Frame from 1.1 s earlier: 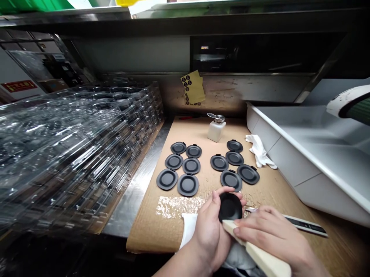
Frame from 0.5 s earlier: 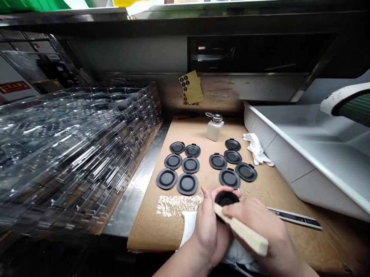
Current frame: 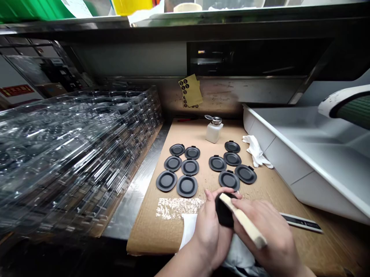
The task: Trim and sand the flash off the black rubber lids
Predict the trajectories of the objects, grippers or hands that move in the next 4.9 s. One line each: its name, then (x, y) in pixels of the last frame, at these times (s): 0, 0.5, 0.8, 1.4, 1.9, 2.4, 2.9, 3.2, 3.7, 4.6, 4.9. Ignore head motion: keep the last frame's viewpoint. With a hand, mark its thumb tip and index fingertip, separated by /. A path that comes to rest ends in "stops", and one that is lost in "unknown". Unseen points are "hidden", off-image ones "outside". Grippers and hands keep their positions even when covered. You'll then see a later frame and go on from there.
cream wedge-shaped sanding pad: (243, 221) (259, 223) (248, 236) (266, 227) (299, 206) (257, 238) (289, 191) (269, 188) stops
metal utility knife: (286, 219) (286, 219) (286, 219) (286, 219) (286, 219) (286, 219) (286, 219) (286, 219) (280, 213) (227, 209) (225, 207)
left hand: (206, 189)/(231, 190) (204, 189)/(231, 190) (204, 189)/(232, 194) (208, 190)/(238, 195) (208, 190)/(235, 194) (215, 191)/(235, 194) (209, 189)/(234, 191) (207, 190)/(231, 189) (210, 191)/(225, 188) (209, 193)/(217, 188) (209, 193)/(217, 188)
right hand: (241, 222)/(233, 203) (248, 221)/(241, 208) (237, 228)/(228, 220) (254, 227)/(242, 222) (268, 208)/(269, 195) (259, 230)/(243, 211) (281, 192)/(276, 178) (262, 190)/(266, 180) (275, 219)/(274, 206) (236, 223)/(229, 201) (235, 222)/(229, 201)

